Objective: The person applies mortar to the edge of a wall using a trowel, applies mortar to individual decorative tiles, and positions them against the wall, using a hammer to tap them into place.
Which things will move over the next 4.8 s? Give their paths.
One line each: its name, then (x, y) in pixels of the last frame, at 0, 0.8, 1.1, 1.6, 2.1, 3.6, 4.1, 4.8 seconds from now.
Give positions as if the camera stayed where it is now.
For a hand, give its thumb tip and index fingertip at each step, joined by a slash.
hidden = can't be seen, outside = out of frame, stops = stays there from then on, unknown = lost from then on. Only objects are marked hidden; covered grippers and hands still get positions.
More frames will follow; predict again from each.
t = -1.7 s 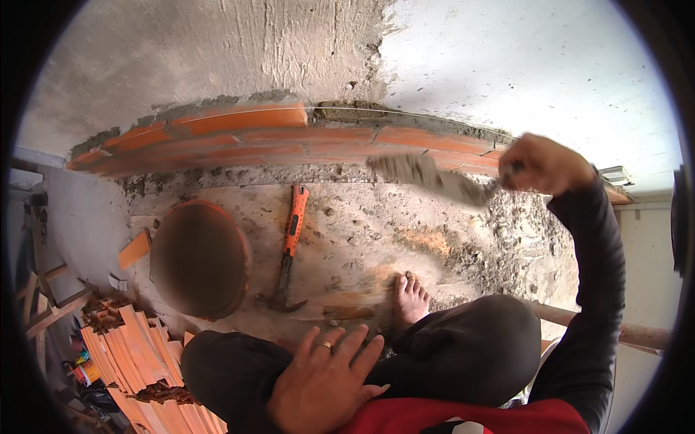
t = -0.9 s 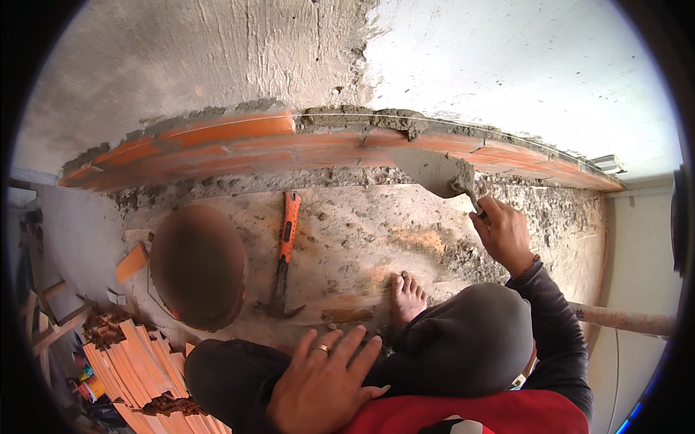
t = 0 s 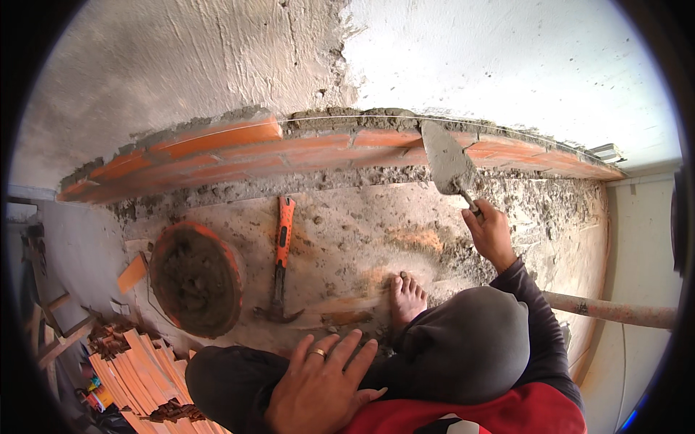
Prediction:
metal masonry trowel: (451, 167) (427, 162) (423, 160) (430, 162) (435, 152) (424, 154) (426, 151) (400, 176)
left hand: (374, 392)/(370, 343) (379, 402)/(375, 352) (381, 407)/(373, 356) (379, 411)/(369, 361) (385, 415)/(377, 363) (391, 425)/(385, 374) stops
right hand: (465, 213)/(474, 215) (465, 191)/(479, 201) (459, 186)/(475, 195) (471, 186)/(488, 194) (478, 172)/(500, 182) (468, 171)/(494, 189) (464, 176)/(484, 190) (446, 208)/(459, 211)

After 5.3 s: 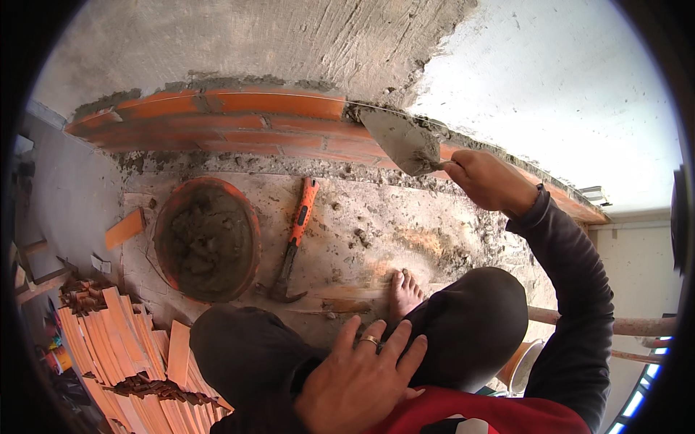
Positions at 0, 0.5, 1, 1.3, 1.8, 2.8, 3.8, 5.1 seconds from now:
metal masonry trowel: (410, 146) (417, 148) (419, 147) (424, 149) (421, 148) (364, 178) (401, 181) (480, 180)
left hand: (417, 395)/(421, 339) (418, 393)/(420, 337) (417, 388)/(419, 333) (420, 391)/(423, 335) (417, 386)/(419, 331) (402, 372)/(405, 322) (392, 358)/(396, 307) (409, 364)/(413, 313)
right hand: (445, 166)/(458, 177) (454, 168)/(468, 178) (460, 167)/(475, 177) (460, 168)/(473, 178) (456, 174)/(468, 183) (398, 206)/(400, 206) (426, 209)/(431, 212) (517, 200)/(520, 202)

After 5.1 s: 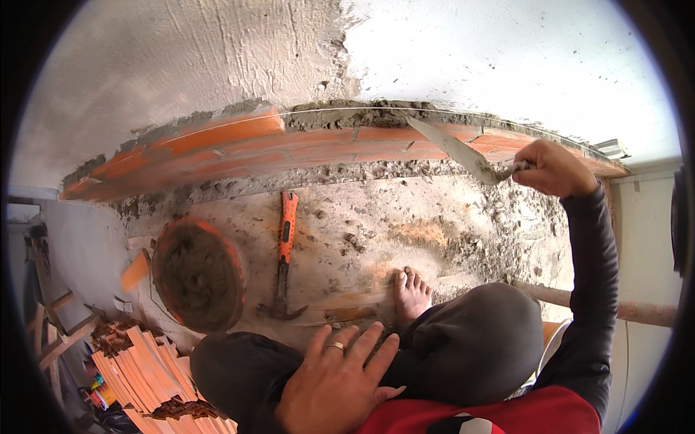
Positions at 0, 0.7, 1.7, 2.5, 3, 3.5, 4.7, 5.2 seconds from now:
metal masonry trowel: (469, 158) (471, 141) (467, 152) (451, 172) (413, 166) (402, 163) (358, 148) (406, 138)
left hand: (391, 390)/(391, 338) (390, 395)/(388, 343) (386, 396)/(385, 344) (374, 377)/(376, 326) (374, 383)/(376, 332) (375, 385)/(374, 333) (383, 397)/(379, 346) (389, 409)/(388, 358)
right hand: (518, 176)/(523, 177) (510, 151)/(531, 161) (503, 186)/(511, 192) (459, 215)/(461, 219) (428, 215)/(431, 219) (409, 213)/(417, 214) (404, 177)/(422, 178) (450, 155)/(470, 161)

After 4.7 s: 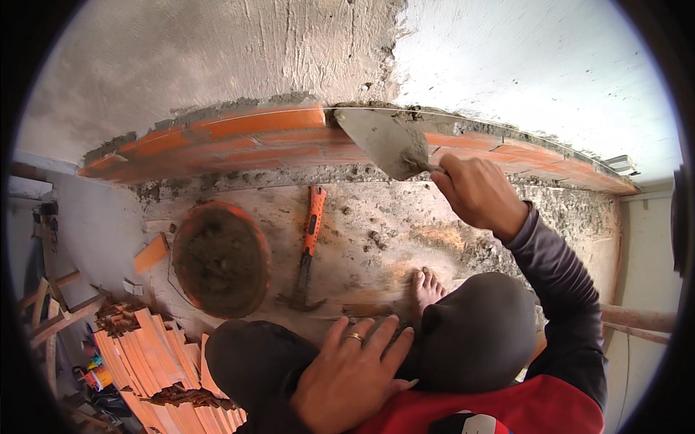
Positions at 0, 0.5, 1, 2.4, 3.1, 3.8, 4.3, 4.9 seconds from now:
metal masonry trowel: (395, 148) (440, 143) (433, 149) (492, 154) (448, 162) (474, 186) (493, 165) (477, 152)
right hand: (436, 177)/(452, 180) (478, 160)/(494, 167) (480, 164)/(495, 174) (528, 175)/(536, 184) (458, 207)/(467, 205) (485, 222)/(486, 229) (523, 188)/(530, 202) (514, 177)/(526, 188)

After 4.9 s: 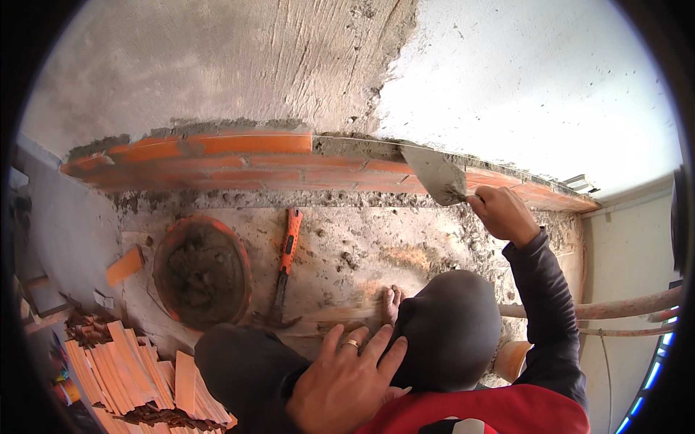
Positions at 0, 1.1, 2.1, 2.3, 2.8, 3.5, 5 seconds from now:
metal masonry trowel: (441, 178) (449, 175) (429, 202) (428, 193) (457, 178) (462, 191) (339, 189)
left hand: (400, 388)/(400, 340) (403, 388)/(404, 336) (404, 384)/(404, 335) (403, 386)/(403, 336) (410, 385)/(407, 335) (409, 381)/(405, 333) (365, 371)/(356, 331)
right hand: (474, 198)/(485, 208) (482, 181)/(495, 192) (462, 230)/(474, 230) (463, 217)/(474, 221) (485, 197)/(494, 207) (482, 222)/(486, 230) (354, 229)/(362, 227)

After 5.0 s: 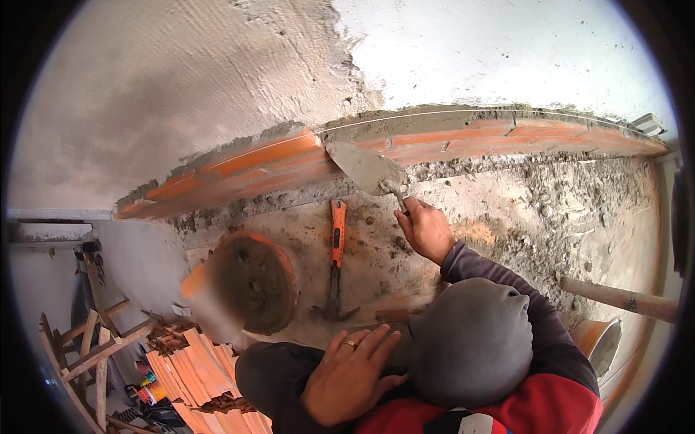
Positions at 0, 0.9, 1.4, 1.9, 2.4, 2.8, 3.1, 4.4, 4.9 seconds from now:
metal masonry trowel: (374, 174) (320, 253) (272, 259) (256, 280) (233, 241) (250, 262) (258, 272) (276, 280) (455, 221)
left hand: (398, 378)/(391, 336) outside/(262, 410) outside/(264, 414) outside/(257, 421) outside/(252, 415) outside/(264, 414) outside/(261, 418) outside/(260, 415) (261, 405)/(258, 379)
right hand: (398, 215)/(407, 210) (366, 243)/(348, 239) (313, 273)/(324, 253) (265, 278)/(283, 260) (241, 235)/(255, 215) (252, 251)/(254, 236) (260, 263)/(266, 244) (313, 279)/(314, 264) (523, 235)/(532, 230)

